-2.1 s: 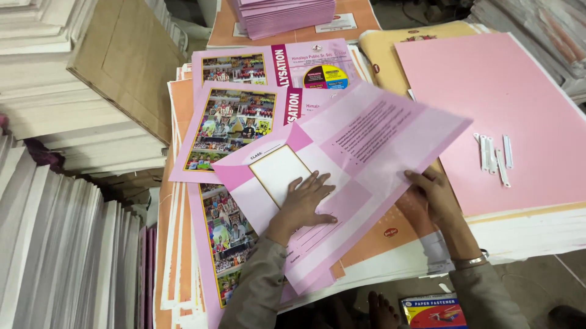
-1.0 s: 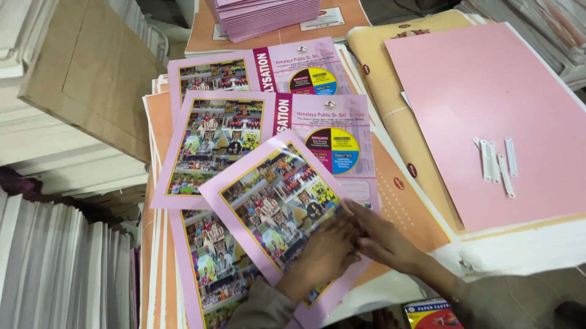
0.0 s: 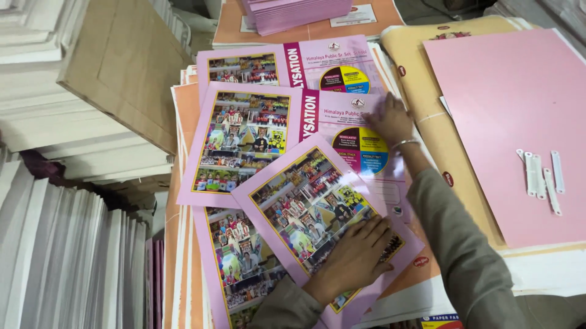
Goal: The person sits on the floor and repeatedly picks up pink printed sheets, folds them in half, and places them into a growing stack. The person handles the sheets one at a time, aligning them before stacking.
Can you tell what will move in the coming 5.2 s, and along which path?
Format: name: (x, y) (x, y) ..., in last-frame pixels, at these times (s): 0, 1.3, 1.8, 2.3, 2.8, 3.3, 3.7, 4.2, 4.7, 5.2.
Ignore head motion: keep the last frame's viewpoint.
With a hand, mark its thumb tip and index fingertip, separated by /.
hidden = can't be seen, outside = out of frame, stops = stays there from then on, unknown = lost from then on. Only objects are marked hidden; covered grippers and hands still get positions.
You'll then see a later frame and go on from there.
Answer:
pink printed folder sheet: (325, 228) (330, 228) (269, 203) stops
pink printed folder sheet: (293, 133) (409, 18) (471, 190) (363, 184) (356, 196) (360, 206) (356, 207) (345, 209) (343, 203) (353, 209)
left hand: (390, 269)/(388, 231) (294, 180)/(344, 182) (328, 200)/(324, 177) (310, 198)/(297, 173) (298, 183)/(307, 177) (321, 205)/(301, 169) (322, 206)/(303, 176) (372, 192)/(369, 167) (373, 183)/(365, 158) (357, 190)/(339, 167)
right hand: (360, 121)/(384, 93) outside (450, 77)/(434, 82) (393, 119)/(396, 126) (321, 184)/(329, 158) (368, 199)/(385, 166) (365, 145)/(392, 124) (375, 150)/(384, 136) (396, 241)/(408, 216) (393, 244)/(419, 215)

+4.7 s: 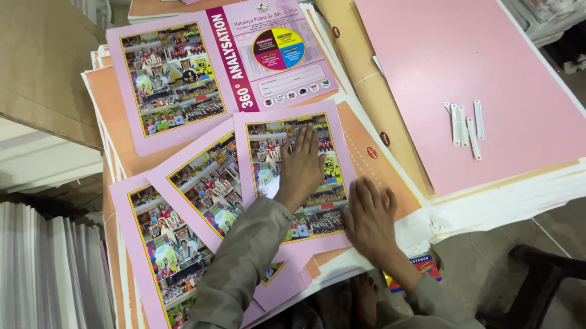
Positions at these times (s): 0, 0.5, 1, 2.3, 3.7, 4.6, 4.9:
pink printed folder sheet: (209, 187) (209, 187) (276, 300) hidden hidden hidden hidden
pink printed folder sheet: (295, 178) (305, 181) (263, 197) (217, 243) (202, 242) stops
pink printed folder sheet: (227, 71) (227, 71) (227, 71) (227, 71) (233, 68) (360, 128) (316, 144)
left hand: (323, 155)/(313, 131) (303, 164)/(283, 143) (210, 221)/(183, 209) (218, 273)/(181, 238) (239, 142)/(260, 138) (261, 155)/(228, 121) (263, 157)/(232, 123)
right hand: (345, 210)/(355, 185) (345, 213)/(367, 183) (305, 184)/(313, 165) (263, 240)/(265, 201) (256, 115)/(248, 105) (432, 143)/(428, 134) (376, 180)/(383, 136)

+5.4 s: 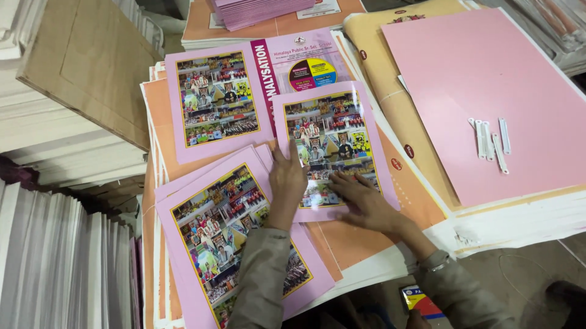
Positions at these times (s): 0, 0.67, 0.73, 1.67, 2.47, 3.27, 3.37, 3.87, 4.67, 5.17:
pink printed folder sheet: (334, 151) (336, 147) (336, 147) (336, 157) (262, 184) (242, 251) (238, 242) stops
pink printed folder sheet: (261, 91) (261, 91) (261, 91) (261, 91) (261, 91) (261, 91) (261, 91) (262, 93) (255, 86) (233, 51)
left hand: (305, 164)/(288, 141) (351, 203)/(343, 173) (351, 203)/(343, 173) (353, 205)/(342, 169) (105, 183)/(127, 149) (253, 151)/(262, 138) (238, 154)/(251, 142) (220, 150)/(238, 140) (222, 148)/(239, 140) (233, 147)/(252, 137)
right hand: (336, 216)/(333, 180) (345, 132)/(358, 110) (342, 120)/(358, 99) (371, 197)/(395, 177) (378, 198)/(383, 170) (302, 224)/(313, 225) (307, 192)/(313, 192) (288, 147)/(288, 126) (283, 130)/(286, 126) (288, 75)/(293, 72)

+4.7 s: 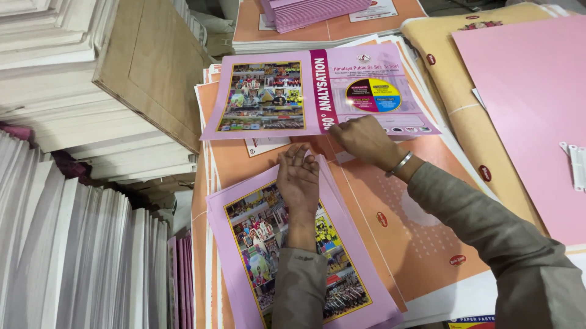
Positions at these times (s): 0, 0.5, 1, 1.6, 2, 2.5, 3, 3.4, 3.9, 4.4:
pink printed folder sheet: (320, 93) (315, 57) (515, 142) (403, 172) (400, 171) (396, 175) (396, 173) (409, 185) (353, 194) (301, 277)
left hand: (279, 154)/(296, 147) (291, 154)/(310, 144) (374, 176)/(367, 158) (335, 159)/(332, 148) (431, 230)/(412, 190) (425, 235)/(409, 196) (419, 223)/(406, 188) (422, 211)/(410, 181) (178, 198)/(196, 168) (183, 216)/(187, 186)
right hand: (340, 138)/(343, 134) (364, 84)/(369, 81) (561, 206)/(560, 198) (418, 257)/(406, 214) (439, 231)/(436, 205) (399, 141)/(424, 119) (426, 233)/(450, 205) (448, 210)/(463, 203) (455, 243)/(458, 198) (361, 274)/(366, 241)

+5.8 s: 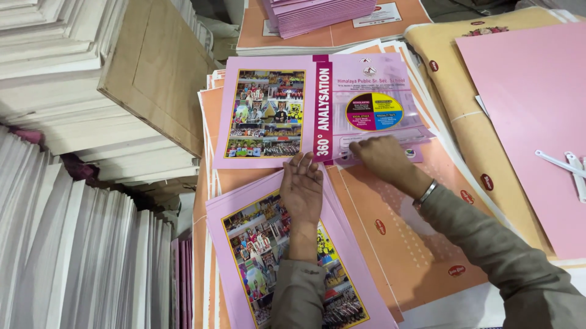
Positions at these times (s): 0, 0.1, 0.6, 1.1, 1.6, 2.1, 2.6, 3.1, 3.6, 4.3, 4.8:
pink printed folder sheet: (322, 111) (328, 113) (474, 79) (526, 171) (435, 171) (390, 161) (394, 152) (393, 159) (391, 152) (345, 201) (307, 291)
left hand: (283, 164)/(299, 156) (284, 164)/(300, 156) (382, 186)/(366, 165) (371, 191)/(349, 152) (361, 191)/(352, 162) (335, 172)/(334, 159) (403, 217)/(397, 184) (408, 223)/(400, 189) (408, 216)/(397, 182) (75, 318)/(113, 245) (252, 300)/(264, 262)
right hand: (359, 155)/(361, 150) (360, 151)/(363, 146) (478, 162)/(492, 176) outside (508, 214)/(518, 184) (377, 233)/(376, 195) (414, 206)/(414, 174) (400, 122)/(419, 101) (420, 200)/(440, 176) (437, 243)/(453, 202) (354, 284)/(361, 243)

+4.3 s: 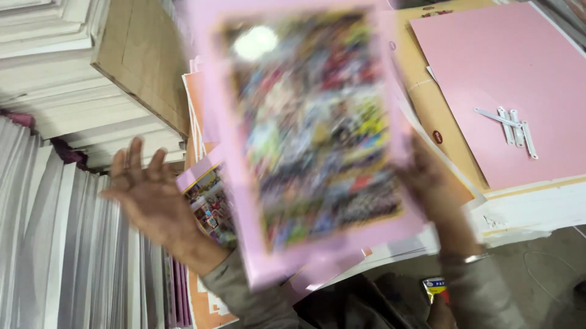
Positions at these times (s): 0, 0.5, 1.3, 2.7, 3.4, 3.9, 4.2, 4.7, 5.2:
pink printed folder sheet: (307, 133) (282, 216) (261, 189) stops
pink printed folder sheet: (292, 77) (292, 77) (301, 78) (407, 106) (361, 109) (357, 127) (356, 123) (366, 118) (250, 168)
left hand: (98, 192)/(123, 152) (230, 185)/(239, 164) (269, 117)/(278, 113) (390, 189)/(400, 162) (374, 151)/(368, 135) (376, 173)/(374, 147) (374, 171)/(372, 145) (373, 152)/(368, 128) (17, 232)/(18, 182)
right hand: (382, 168)/(396, 138) (322, 215)/(328, 183) (371, 103)/(389, 93) (425, 147)/(436, 117) (368, 169)/(371, 142) (365, 103)/(386, 82) (371, 111)/(394, 90) (405, 136)/(416, 138) (335, 198)/(349, 178)

